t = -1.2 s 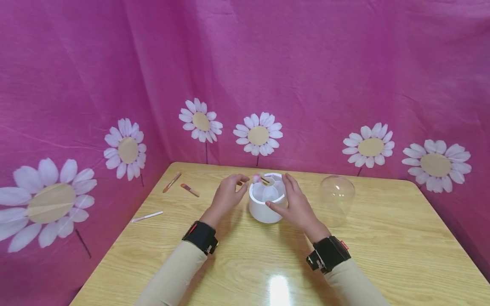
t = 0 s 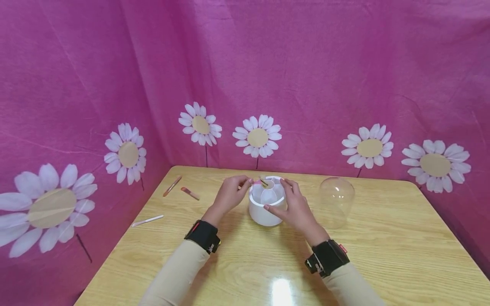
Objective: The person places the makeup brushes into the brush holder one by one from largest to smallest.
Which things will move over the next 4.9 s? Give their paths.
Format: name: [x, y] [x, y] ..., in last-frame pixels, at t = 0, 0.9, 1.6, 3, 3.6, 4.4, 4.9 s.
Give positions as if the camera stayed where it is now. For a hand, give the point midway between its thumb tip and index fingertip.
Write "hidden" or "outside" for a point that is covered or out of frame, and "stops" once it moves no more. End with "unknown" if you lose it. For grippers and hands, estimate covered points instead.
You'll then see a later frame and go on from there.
short pink brush with orange bristles: [190, 193] [190, 193] [190, 193] [236, 220] [237, 213] [252, 179] [259, 187]
left hand: [256, 180] [258, 176] [237, 185] [235, 214] [241, 212] [256, 175] [262, 186]

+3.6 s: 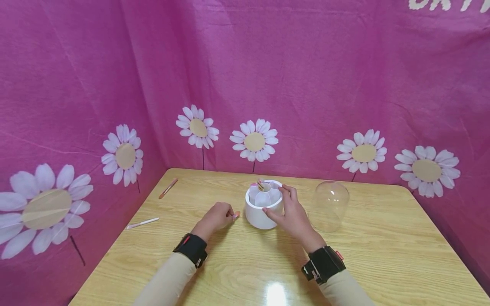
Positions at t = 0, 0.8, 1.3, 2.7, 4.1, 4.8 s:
short pink brush with orange bristles: [234, 216] [249, 181] [256, 190] [255, 193] stops
left hand: [238, 215] [253, 177] [258, 189] [258, 193] [256, 191] [250, 191]

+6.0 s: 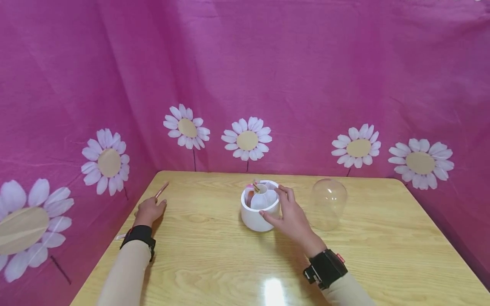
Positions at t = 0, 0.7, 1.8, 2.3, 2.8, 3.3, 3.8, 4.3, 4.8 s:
slim rose-gold makeup brush: [160, 192] [177, 201] [235, 189] [244, 194] [248, 198] [247, 198] [247, 198] [247, 198] hidden
left hand: [169, 199] [176, 202] [238, 180] [252, 187] [258, 188] [256, 193] [251, 193] [251, 197] [251, 197]

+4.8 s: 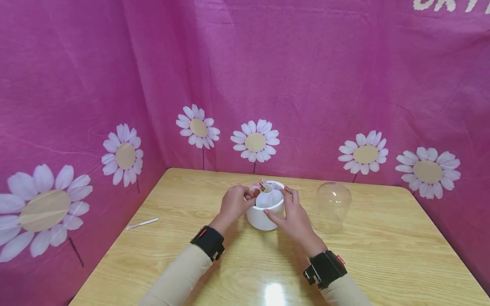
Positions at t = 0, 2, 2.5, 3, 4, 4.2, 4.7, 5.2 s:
thin white makeup brush: [143, 224] [143, 224] [170, 219] [195, 215] [264, 197] [265, 197] [261, 199] [261, 201]
left hand: [257, 196] [182, 211] [172, 216] [197, 220] [267, 200] [266, 199] [257, 202] [257, 203]
right hand: [274, 197] [274, 198] [274, 198] [274, 198] [272, 188] [272, 188] [267, 194] [267, 195]

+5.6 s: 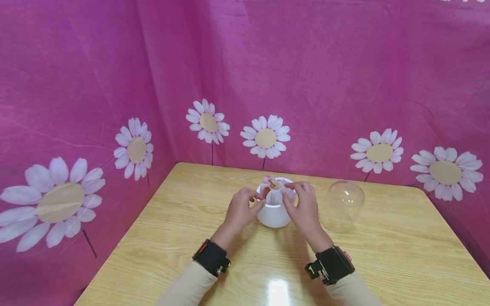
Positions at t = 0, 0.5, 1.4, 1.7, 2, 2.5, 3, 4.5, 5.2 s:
makeup brush with tan bristles: hidden [270, 178] [266, 176] [265, 177] [266, 188] [266, 188] [266, 188] [266, 188] [265, 196]
left hand: [266, 197] [267, 175] [265, 176] [263, 176] [263, 179] [259, 181] [264, 187] [269, 193] [263, 195]
right hand: [285, 189] [296, 191] [298, 194] [298, 195] [292, 199] [296, 190] [294, 186] [339, 186] [335, 184]

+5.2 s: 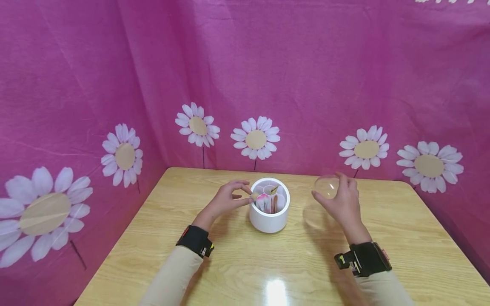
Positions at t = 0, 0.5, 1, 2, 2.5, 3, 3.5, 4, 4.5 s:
clear plastic dome lid: [324, 200] [323, 202] [322, 198] [276, 171] [271, 181] [268, 183] [268, 180] [268, 174] [269, 171]
left hand: [255, 196] [256, 191] [255, 192] [268, 195] [269, 195] [265, 187] [275, 170] [274, 163] [274, 160]
right hand: [325, 182] [323, 184] [323, 179] [275, 159] [270, 165] [270, 163] [267, 162] [268, 155] [268, 152]

